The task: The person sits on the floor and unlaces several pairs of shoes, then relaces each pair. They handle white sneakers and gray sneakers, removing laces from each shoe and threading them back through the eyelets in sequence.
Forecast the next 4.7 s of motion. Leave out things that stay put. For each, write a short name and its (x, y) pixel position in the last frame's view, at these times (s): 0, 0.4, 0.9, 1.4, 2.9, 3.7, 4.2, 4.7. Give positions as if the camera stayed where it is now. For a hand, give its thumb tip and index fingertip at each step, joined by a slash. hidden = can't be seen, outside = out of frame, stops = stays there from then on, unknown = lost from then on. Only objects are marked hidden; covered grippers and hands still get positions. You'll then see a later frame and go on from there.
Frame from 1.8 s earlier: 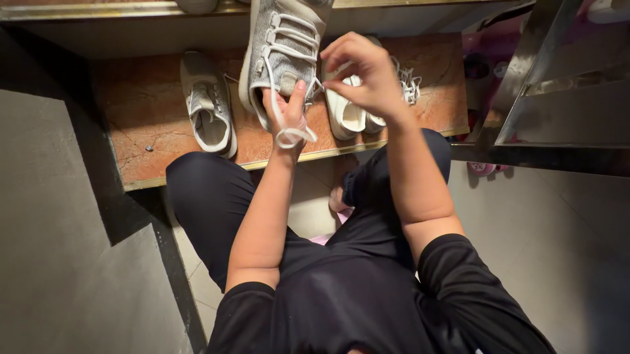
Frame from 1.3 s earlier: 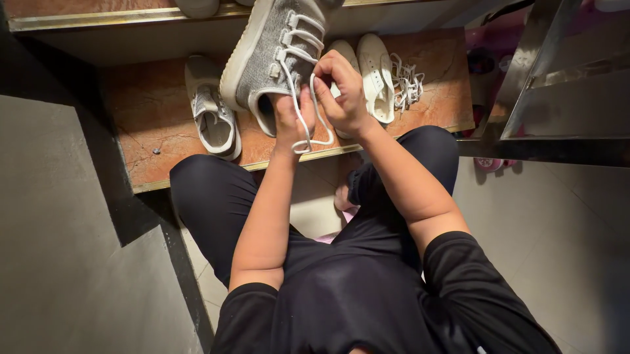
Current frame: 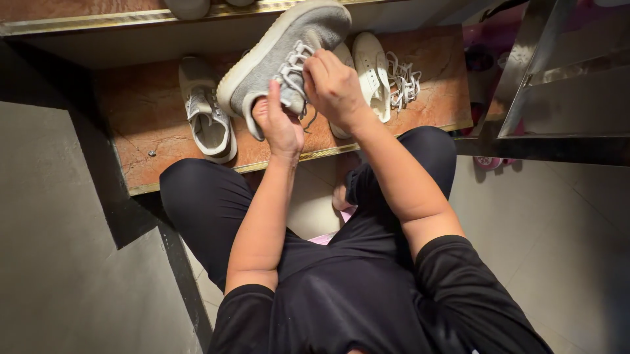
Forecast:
left hand: (273, 84)/(284, 83) (259, 84)/(266, 78) (269, 84)/(279, 79) (275, 86)/(282, 73) (261, 96)/(270, 89) (296, 96)/(281, 80) (310, 103)/(289, 84) (315, 104)/(288, 74)
right hand: (311, 71)/(312, 66) (335, 53)/(341, 49) (316, 59)/(320, 52) (317, 73)/(313, 56) (321, 60)/(323, 54) (306, 79)/(309, 80) (304, 81)/(311, 81) (311, 69)/(312, 66)

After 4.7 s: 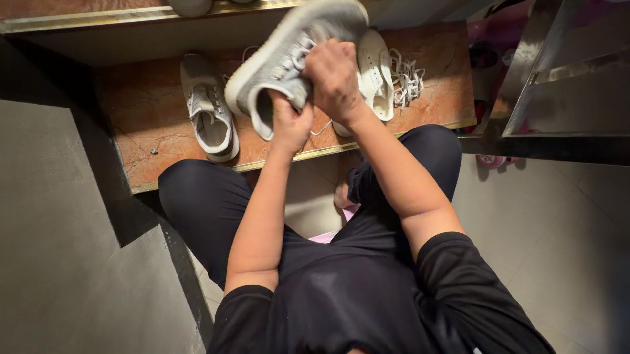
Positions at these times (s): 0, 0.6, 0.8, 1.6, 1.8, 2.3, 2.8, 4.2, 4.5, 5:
gray knit sneaker: (288, 61) (287, 58) (283, 60) (287, 60) (284, 61) (288, 56) (281, 64) (310, 71) (282, 59) (284, 61)
round off-white shoelace: (298, 54) (299, 56) (299, 58) (293, 58) (295, 55) (298, 48) (302, 53) (318, 66) (286, 80) (289, 79)
left hand: (314, 102)/(286, 72) (304, 93)/(265, 69) (306, 95)/(271, 74) (305, 96)/(270, 76) (309, 100)/(281, 79) (304, 97)/(273, 79) (306, 99)/(275, 83) (323, 108)/(295, 88) (302, 95)/(272, 77) (285, 85)/(273, 70)
right hand: (310, 67)/(310, 64) (309, 83)/(319, 71) (314, 79)/(318, 77) (311, 82)/(317, 76) (314, 73)/(318, 73) (308, 83)/(319, 70) (312, 74)/(320, 74) (356, 31)/(356, 35) (325, 113)/(321, 106) (307, 75)/(314, 70)

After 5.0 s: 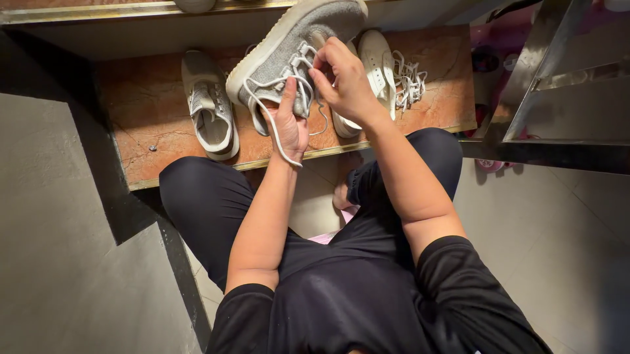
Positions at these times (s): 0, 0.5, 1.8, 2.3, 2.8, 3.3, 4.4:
gray knit sneaker: (288, 59) (289, 64) (286, 63) (273, 63) (289, 63) (282, 60) (278, 57)
round off-white shoelace: (293, 77) (296, 77) (294, 73) (304, 48) (306, 59) (301, 53) (314, 68)
left hand: (289, 83)/(277, 68) (282, 82)/(277, 64) (263, 82)/(271, 68) (256, 83)/(262, 70) (273, 83)/(279, 69) (279, 83)/(270, 64) (305, 92)/(296, 80)
right hand: (311, 73)/(319, 69) (306, 78)/(323, 70) (337, 69)/(341, 58) (364, 29)/(369, 28) (310, 64)/(314, 55) (313, 76)/(319, 66) (325, 78)/(333, 77)

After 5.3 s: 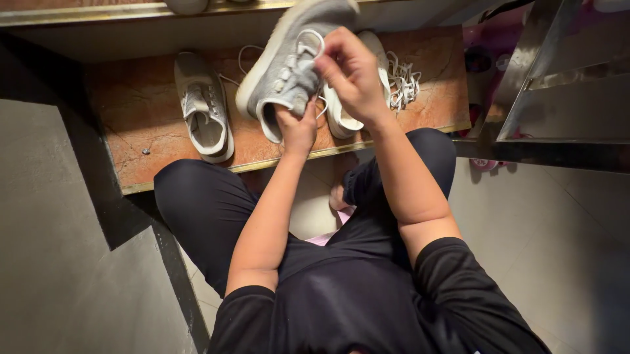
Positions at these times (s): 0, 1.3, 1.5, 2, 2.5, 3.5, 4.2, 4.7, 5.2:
gray knit sneaker: (290, 64) (288, 65) (297, 69) (291, 65) (295, 63) (291, 65) (283, 65) (260, 61) (281, 69)
round off-white shoelace: (308, 49) (282, 75) (293, 87) (278, 90) (277, 83) (274, 99) (283, 100) (306, 49) (294, 69)
left hand: (311, 99)/(288, 85) (306, 101)/(282, 91) (309, 101)/(285, 89) (311, 98)/(280, 83) (311, 100)/(283, 88) (296, 89)/(283, 77) (290, 90)/(282, 80) (266, 94)/(239, 77) (261, 97)/(263, 77)
right hand: (318, 69)/(326, 61) (312, 68)/(316, 68) (341, 71)/(344, 69) (319, 70)/(321, 69) (318, 72)/(326, 68) (314, 58)/(319, 56) (309, 59)/(304, 44) (361, 33)/(365, 32) (315, 46)/(313, 42)

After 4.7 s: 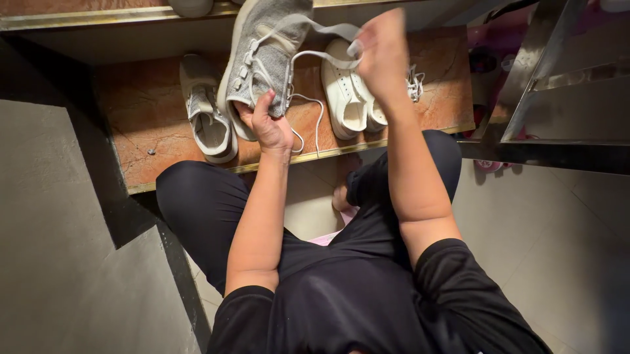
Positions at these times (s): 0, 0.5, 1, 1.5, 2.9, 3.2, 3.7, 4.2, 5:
gray knit sneaker: (264, 59) (285, 68) (283, 66) (269, 64) (273, 65) (272, 67) (272, 69) (274, 66) (273, 79)
round off-white shoelace: (310, 47) (298, 68) (301, 46) (336, 30) (313, 65) (310, 67) (319, 79) (312, 86) (358, 32)
left hand: (269, 93)/(243, 75) (264, 95)/(267, 75) (252, 87)/(261, 67) (241, 86)/(246, 71) (282, 87)/(254, 77) (287, 89)/(253, 79) (293, 93)/(253, 86) (287, 88)/(252, 79) (280, 93)/(244, 91)
right hand: (365, 31)/(369, 31) (319, 45)/(317, 40) (334, 52)/(347, 52) (381, 21)/(383, 17) (297, 70)/(308, 51) (298, 67)/(309, 52) (328, 45)/(343, 37) (298, 70)/(312, 74) (373, 12)/(370, 30)

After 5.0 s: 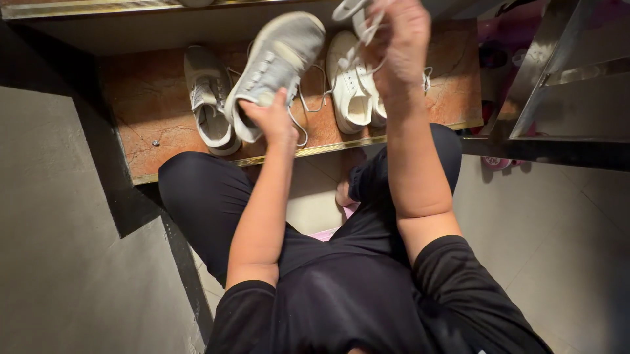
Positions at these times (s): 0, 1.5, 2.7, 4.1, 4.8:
gray knit sneaker: (274, 74) (148, 95) (199, 91) stops
round off-white shoelace: (359, 25) (235, 85) (272, 94) stops
white canvas sneaker: (348, 87) (348, 87) (370, 64) (334, 69) (368, 74)
flat white shoelaces: (426, 79) (426, 79) (426, 79) (422, 64) (403, 63)
left hand: (281, 88)/(245, 85) (149, 96)/(147, 103) (373, 82)/(370, 73) (352, 109)/(348, 99) (407, 59)/(408, 60)
right hand: (374, 4)/(372, 23) (239, 96)/(236, 73) (363, 111)/(362, 101) (417, 83)/(421, 81) (458, 21)/(454, 33)

